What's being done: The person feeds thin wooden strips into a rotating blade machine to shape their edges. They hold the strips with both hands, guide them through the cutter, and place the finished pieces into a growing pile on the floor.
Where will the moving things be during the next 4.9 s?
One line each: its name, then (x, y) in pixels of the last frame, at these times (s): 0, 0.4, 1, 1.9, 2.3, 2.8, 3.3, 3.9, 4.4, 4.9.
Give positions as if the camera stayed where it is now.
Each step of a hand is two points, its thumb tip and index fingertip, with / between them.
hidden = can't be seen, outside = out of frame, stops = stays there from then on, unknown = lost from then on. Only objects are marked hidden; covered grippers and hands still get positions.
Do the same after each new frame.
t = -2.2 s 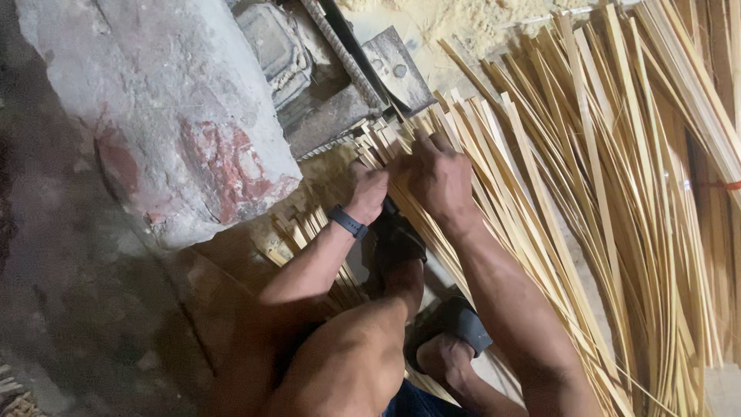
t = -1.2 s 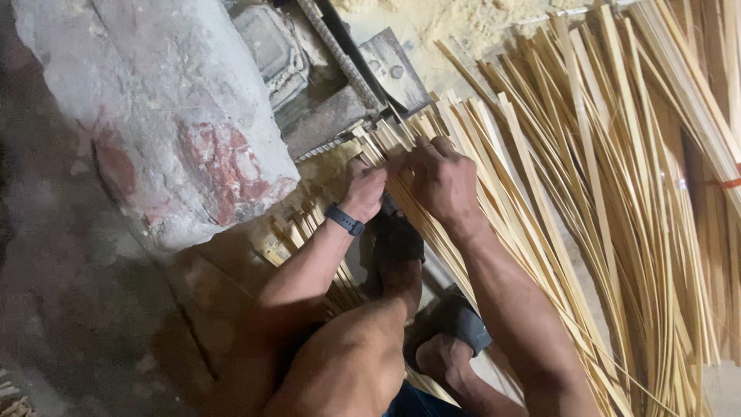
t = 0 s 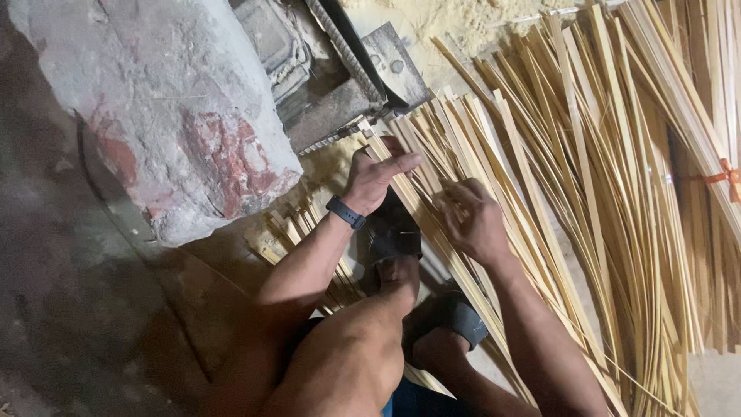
left hand: (411, 163)/(402, 168) (397, 159)/(401, 150) (411, 156)/(412, 150) (411, 171)/(407, 168) (395, 162)/(397, 152) (411, 166)/(409, 165) (396, 163)/(398, 154) (408, 155)/(409, 147) (399, 155)/(401, 148) (403, 171)/(410, 151)
right hand: (449, 198)/(447, 182) (431, 155)/(424, 149) (445, 191)/(443, 173) (439, 198)/(434, 187) (426, 146)/(421, 132) (453, 196)/(450, 177) (420, 149)/(414, 139) (441, 169)/(435, 158) (435, 159)/(430, 148) (432, 157)/(428, 138)

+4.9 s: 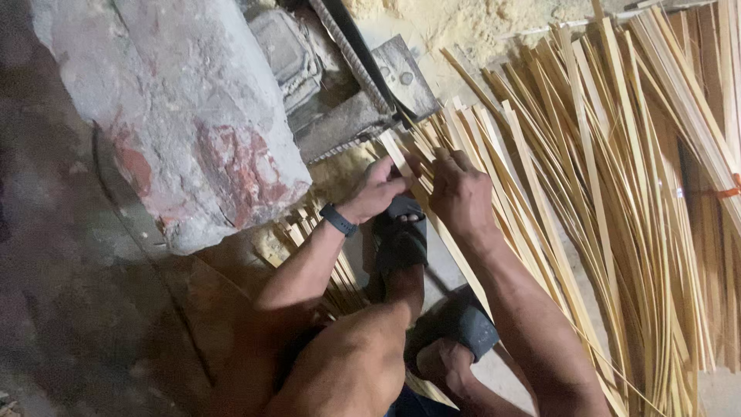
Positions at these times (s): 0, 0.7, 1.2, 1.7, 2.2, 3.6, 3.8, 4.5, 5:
loose pile of wooden strips: (530, 243) (530, 243) (530, 243) (530, 243) (530, 243) (544, 288) (584, 275) (558, 367) (558, 367)
bundle of thin wooden strips: (345, 295) (345, 295) (345, 295) (345, 295) (345, 295) (345, 295) (345, 295) (367, 294) (411, 293)
left hand: (411, 181)/(418, 161) (420, 178)/(417, 165) (408, 171)/(402, 160) (409, 174)/(407, 160) (427, 165)/(429, 154) (411, 219)/(407, 201) (354, 225)/(328, 194) (366, 275)/(346, 267) (407, 294)/(403, 285)
right hand: (441, 169)/(436, 150) (452, 203)/(446, 194) (453, 186)/(449, 184) (423, 154)/(425, 154) (451, 196)/(449, 183) (491, 256)/(541, 214) (561, 235)/(597, 198) (421, 341)/(418, 331) (484, 320)/(486, 307)

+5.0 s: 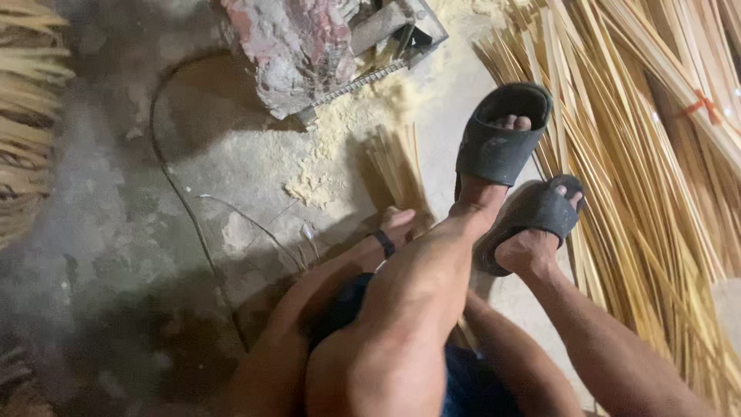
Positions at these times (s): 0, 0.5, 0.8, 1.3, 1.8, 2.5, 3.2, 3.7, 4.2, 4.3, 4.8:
bundle of thin wooden strips: (431, 237) (479, 246) (492, 245) (550, 236) (555, 253) (557, 223) (486, 215) (469, 210) (461, 217) (462, 214) (468, 209)
single thin wooden strip: hidden hidden hidden hidden hidden hidden hidden hidden (479, 120) (493, 126) hidden
left hand: (431, 210)/(425, 211) (334, 203)/(329, 196) (386, 188)/(386, 176) (474, 114)/(471, 86) outside (527, 75)/(538, 66) (445, 106)/(451, 101) (425, 107)/(426, 95) (418, 109)/(422, 111) (420, 106)/(425, 110) (425, 98)/(424, 96)
right hand: (501, 236)/(502, 228) (458, 239)/(460, 230) (475, 235)/(485, 224) (535, 225)/(550, 214) (543, 247)/(559, 239) (539, 217)/(560, 200) (470, 136)/(475, 131) (469, 101)/(466, 90) (453, 103)/(448, 83) (474, 110)/(467, 103) (455, 118)/(453, 114)

